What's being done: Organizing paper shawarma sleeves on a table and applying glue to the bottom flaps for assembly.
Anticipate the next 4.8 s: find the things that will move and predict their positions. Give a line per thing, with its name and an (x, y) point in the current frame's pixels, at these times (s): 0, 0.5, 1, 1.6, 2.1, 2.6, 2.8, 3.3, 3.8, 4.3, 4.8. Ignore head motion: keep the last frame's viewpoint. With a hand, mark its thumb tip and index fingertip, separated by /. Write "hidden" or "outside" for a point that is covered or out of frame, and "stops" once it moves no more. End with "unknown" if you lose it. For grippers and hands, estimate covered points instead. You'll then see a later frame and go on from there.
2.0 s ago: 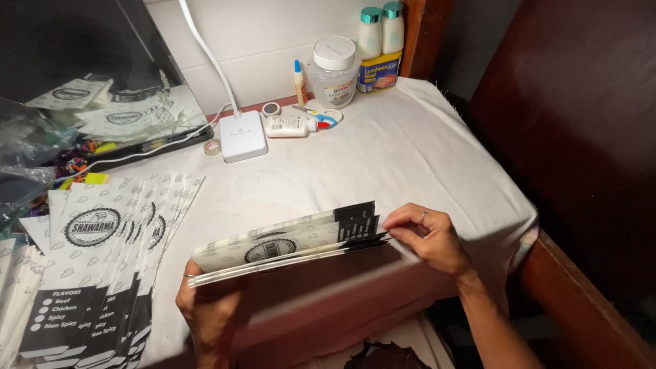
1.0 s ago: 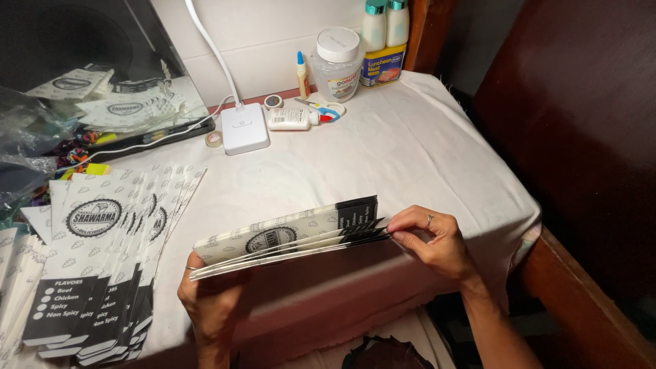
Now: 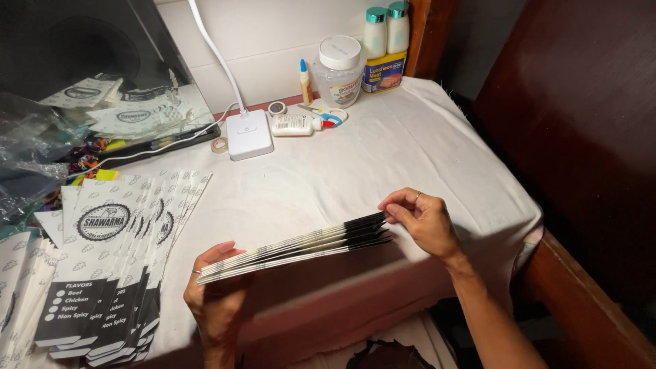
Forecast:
stack of shawarma sleeves: (294, 249) (292, 249) (295, 244) outside outside outside outside outside outside (333, 253) (312, 242)
left hand: (254, 269)/(231, 248) (258, 266)/(234, 246) (259, 264)/(247, 254) outside/(348, 368) outside outside outside outside outside (215, 306)/(202, 290) (227, 258)/(187, 254)
right hand: (389, 206)/(382, 207) (397, 260)/(380, 207) (376, 241)/(372, 205) outside/(425, 350) outside outside outside outside outside (403, 230)/(415, 214) (370, 229)/(369, 218)

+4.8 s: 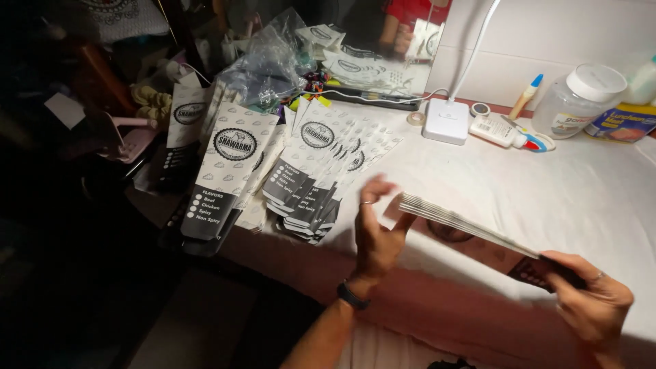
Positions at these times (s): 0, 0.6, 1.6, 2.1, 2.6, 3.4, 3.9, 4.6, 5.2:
stack of shawarma sleeves: (482, 241) (173, 109) (190, 125) (190, 125) (190, 125) hidden hidden hidden hidden
paper shawarma sleeve: hidden hidden hidden (442, 192) (506, 212) (575, 235) (583, 236) (569, 236) (619, 246)
paper shawarma sleeve: hidden hidden hidden hidden (450, 199) (473, 209) (481, 213) (481, 213) (476, 209)
paper shawarma sleeve: (305, 155) (305, 155) (309, 153) (404, 191) (411, 194) (405, 194) stops
left hand: (419, 211)/(387, 191) (185, 151)/(163, 126) (325, 182)/(311, 154) (423, 206)/(403, 189) (431, 237)/(417, 207) (482, 268)/(487, 242) (576, 315)/(577, 309) (552, 307)/(564, 307) (472, 284)/(501, 249)
right hand: (541, 263)/(549, 253) (479, 220)/(478, 211) (463, 233)/(463, 230) (415, 254)/(411, 225) (524, 273)/(514, 245) (579, 304)/(580, 282) (593, 327)/(600, 317) (588, 317)/(594, 314) (627, 324)/(617, 295)

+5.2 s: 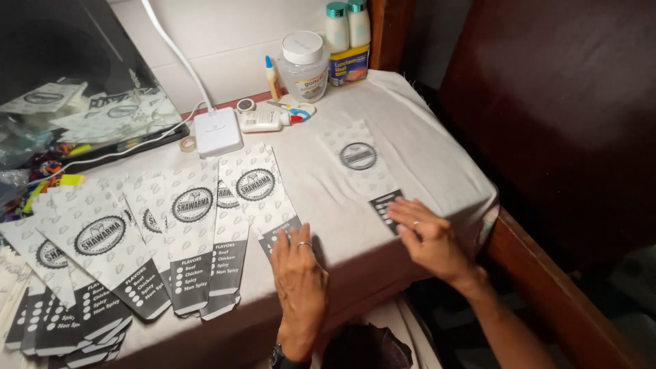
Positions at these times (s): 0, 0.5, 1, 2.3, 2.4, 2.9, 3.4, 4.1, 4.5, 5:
paper shawarma sleeve: (366, 174) (429, 150) (432, 148) (432, 148) (431, 150) (438, 147) stops
paper shawarma sleeve: (262, 206) (353, 177) (358, 175) (365, 172) (383, 170) (403, 160) (410, 158) stops
paper shawarma sleeve: (269, 212) (269, 212) (269, 212) (269, 212) (269, 212) (269, 212) (269, 212) (304, 197) stops
left hand: (302, 267)/(302, 226) (369, 246)/(381, 213) (379, 246)/(381, 236) (386, 236)/(386, 210) (404, 228)/(403, 204) (432, 215)/(428, 194) (345, 260)/(352, 219) (325, 269)/(320, 256) (327, 265)/(323, 259) (330, 254)/(322, 250)
right hand: (402, 226)/(386, 209) (461, 193)/(450, 181) (391, 241)/(389, 230) (462, 194)/(455, 187) (467, 195)/(463, 186) (466, 194)/(465, 186) (478, 199)/(476, 190) (336, 265)/(333, 255) (342, 261)/(338, 257) (338, 254)/(341, 251)

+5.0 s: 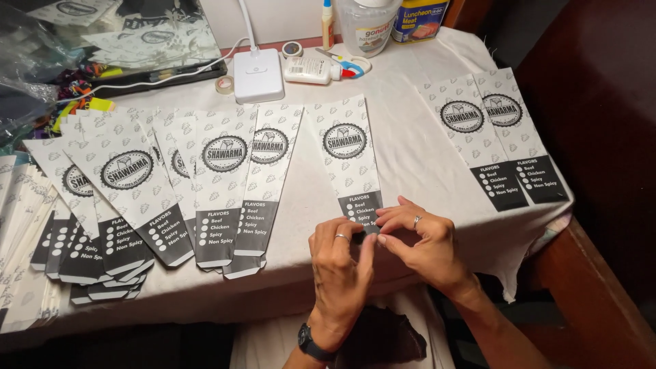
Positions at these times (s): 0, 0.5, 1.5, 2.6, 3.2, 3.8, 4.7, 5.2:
paper shawarma sleeve: (351, 167) (350, 170) (434, 149) (444, 146) stops
paper shawarma sleeve: (264, 181) (264, 181) (264, 181) (264, 181) (349, 171) (358, 165) (357, 165) (384, 156)
paper shawarma sleeve: hidden hidden hidden hidden (266, 196) (298, 201) stops
paper shawarma sleeve: (221, 183) (221, 183) (221, 183) (221, 183) (295, 178) (267, 175) stops
left hand: (368, 236)/(361, 230) (345, 243)/(368, 211) (463, 216)/(444, 195) (321, 210)/(300, 191) (331, 235)/(326, 201) (377, 245)/(373, 227) (365, 235)/(371, 227) (392, 229)/(398, 203)
right hand: (376, 237)/(381, 235) (432, 217)/(428, 207) (493, 202)/(494, 192) (505, 204)/(508, 190) (356, 250)/(350, 227) (387, 243)/(387, 229) (391, 228)/(392, 226) (467, 204)/(468, 190)

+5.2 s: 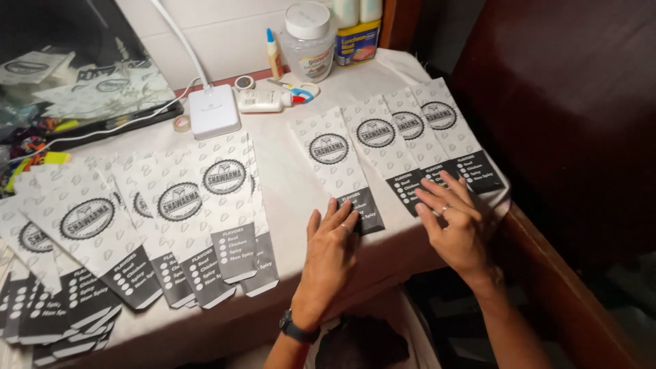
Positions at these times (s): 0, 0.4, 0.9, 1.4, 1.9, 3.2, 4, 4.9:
paper shawarma sleeve: (337, 171) (355, 165) stops
paper shawarma sleeve: (258, 220) (258, 220) (257, 206) (294, 184) (279, 194) (289, 193) (324, 178) (324, 178)
paper shawarma sleeve: (228, 204) (228, 204) (229, 203) (265, 185) (228, 210) (228, 210) (228, 210) (281, 189)
left hand: (356, 237)/(358, 212) (376, 228)/(377, 205) (286, 266)/(284, 226) (310, 243)/(303, 210) (315, 261)/(311, 250) (297, 258)/(307, 233) (336, 249)/(348, 217) (315, 247)/(312, 228)
right hand: (417, 204)/(415, 191) (415, 208)/(414, 195) (418, 211)/(413, 197) (332, 256)/(319, 239) (326, 260)/(316, 244) (360, 221)/(345, 217) (382, 222)/(378, 207) (350, 237)/(342, 231)

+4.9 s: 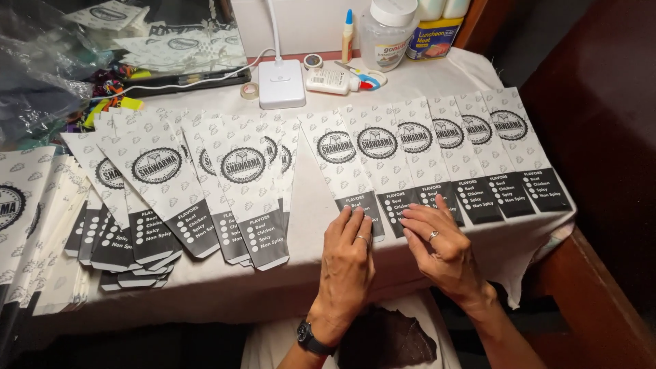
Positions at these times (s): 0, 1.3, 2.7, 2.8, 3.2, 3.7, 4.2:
paper shawarma sleeve: (252, 193) (252, 193) (130, 197) (129, 198) (155, 185) (269, 184) (313, 180)
fanned pile of shawarma sleeves: (151, 199) (151, 199) (125, 192) (116, 199) stops
left hand: (367, 233)/(368, 215) (367, 244)/(365, 236) (176, 217)/(171, 197) (172, 215)/(168, 201) (151, 215)/(160, 193) (269, 222)/(274, 195) (328, 217)/(316, 189)
right hand: (406, 231)/(401, 223) (382, 245)/(380, 237) (395, 235)/(375, 232) (394, 236)/(375, 232) (393, 240)/(374, 232) (400, 246)/(368, 225) (403, 244)/(365, 228)

